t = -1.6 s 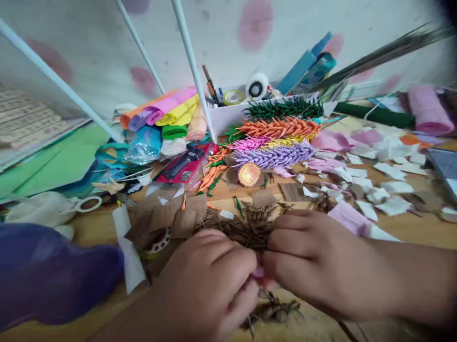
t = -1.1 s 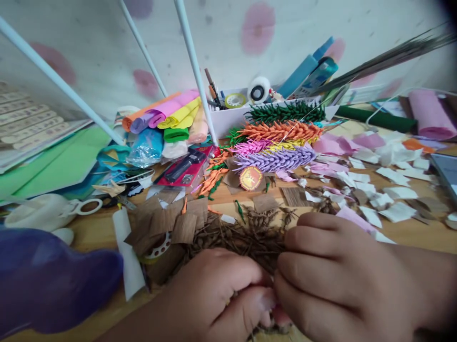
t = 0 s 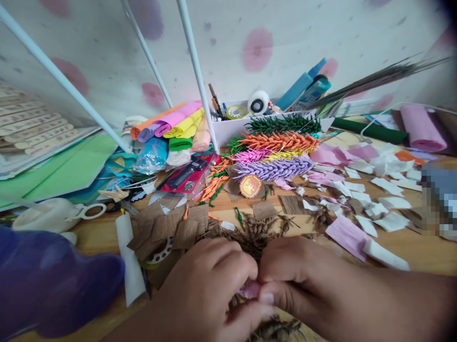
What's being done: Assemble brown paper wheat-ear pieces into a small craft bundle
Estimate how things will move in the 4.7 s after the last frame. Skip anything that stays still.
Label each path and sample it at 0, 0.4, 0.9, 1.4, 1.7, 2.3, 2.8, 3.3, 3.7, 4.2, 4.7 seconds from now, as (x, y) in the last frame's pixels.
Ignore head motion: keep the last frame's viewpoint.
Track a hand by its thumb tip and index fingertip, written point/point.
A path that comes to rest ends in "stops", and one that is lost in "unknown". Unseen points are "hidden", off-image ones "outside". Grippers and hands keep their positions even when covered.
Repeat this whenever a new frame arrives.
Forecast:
small twisted pink crepe paper piece: (251, 289) (253, 289) (258, 290) (249, 285) (252, 293) (254, 279) (242, 264) (243, 258) (244, 255) (243, 252) (232, 240)
left hand: (257, 296)/(247, 300) (256, 290)/(257, 313) (262, 298)/(257, 301) (247, 284)/(251, 296) (253, 307)/(255, 298) (256, 283)/(257, 292) (240, 266)/(251, 268) (243, 261)/(250, 261) (246, 257)/(255, 253) (246, 258)/(252, 249) (235, 244)/(238, 237)
right hand: (259, 292)/(271, 309) (262, 290)/(283, 304) (268, 303)/(286, 317) (264, 293)/(267, 301) (269, 301)/(275, 305) (274, 292)/(286, 308) (275, 194)/(282, 199) (275, 179)/(280, 192) (274, 177)/(277, 184) (273, 181)/(275, 186) (275, 188)/(278, 192)

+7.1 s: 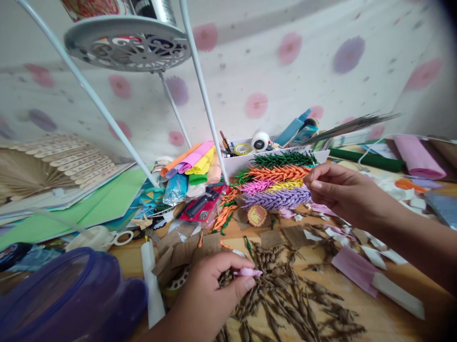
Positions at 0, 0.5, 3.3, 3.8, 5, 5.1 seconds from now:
small twisted pink crepe paper piece: (247, 272) (248, 273) (247, 273) (244, 267) (237, 254) (236, 254)
long thin white wire: (313, 158) (315, 157) hidden (315, 109) (184, 108) (371, 30)
left hand: (248, 277)/(253, 270) (249, 278)/(252, 270) (248, 277)/(250, 272) (244, 274)/(245, 269) (240, 260)/(242, 256) (240, 258)/(242, 255)
right hand: (312, 185)/(312, 184) (311, 186)/(312, 187) (317, 180)/(315, 178) (331, 172)/(332, 174) (333, 162)/(334, 165) (328, 166)/(332, 168)

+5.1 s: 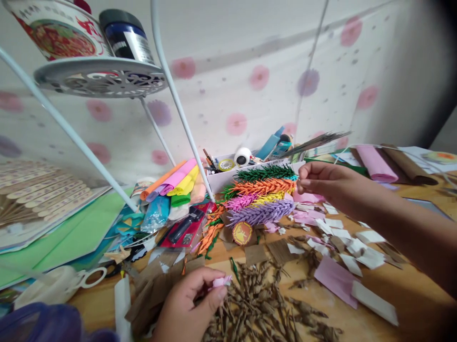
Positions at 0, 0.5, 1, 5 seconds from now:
small twisted pink crepe paper piece: (221, 281) (222, 285) (223, 286) (211, 272)
left hand: (225, 286)/(227, 282) (226, 291)/(228, 285) (229, 292)/(230, 287) (215, 277)/(217, 274)
right hand: (298, 183)/(302, 184) (299, 179)/(299, 163) (293, 187)/(294, 190) (296, 192)/(299, 193)

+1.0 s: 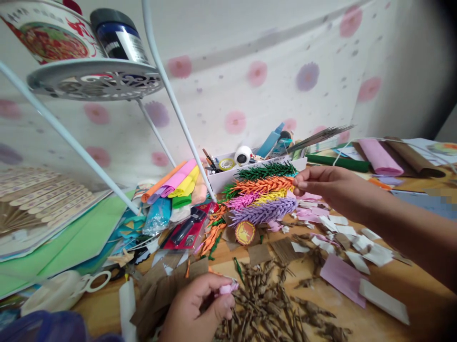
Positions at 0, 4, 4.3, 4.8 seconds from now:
small twisted pink crepe paper piece: (227, 289) (214, 274) (214, 277) (217, 274)
left hand: (233, 295)/(234, 289) (218, 279)/(220, 276) (221, 279)/(221, 279) (222, 278)/(222, 277)
right hand: (296, 185)/(297, 188) (299, 190)/(301, 191) (303, 182)/(307, 185) (313, 177)/(316, 180)

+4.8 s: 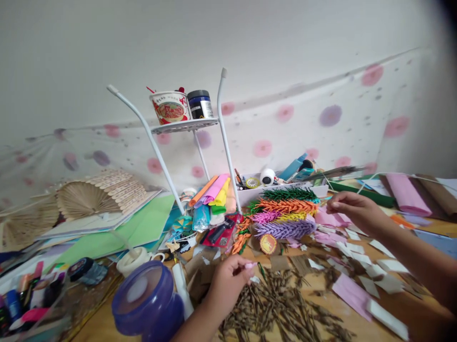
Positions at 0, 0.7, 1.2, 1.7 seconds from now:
small twisted pink crepe paper piece: (249, 266) (256, 277) (255, 274) (255, 270)
left hand: (254, 269)/(252, 269) (261, 281)/(260, 280) unknown
right hand: (329, 205)/(332, 208) (372, 175)/(373, 179) (377, 174)/(376, 184) (427, 162)/(430, 167)

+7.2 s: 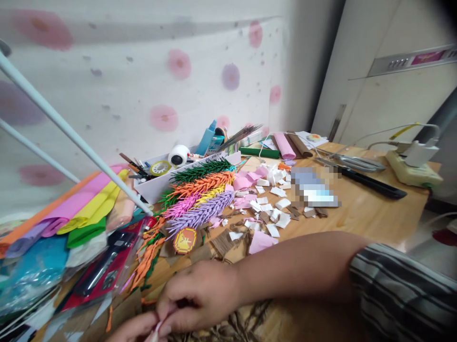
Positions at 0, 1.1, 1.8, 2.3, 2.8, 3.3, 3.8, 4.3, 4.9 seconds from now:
small twisted pink crepe paper piece: (155, 332) (163, 326) (169, 341) (161, 335) outside (157, 341) outside (160, 338) outside
right hand: (164, 341)/(163, 322) (168, 340)/(179, 317) outside/(186, 332) (155, 334)/outside outside outside outside (167, 339)/(169, 337) outside

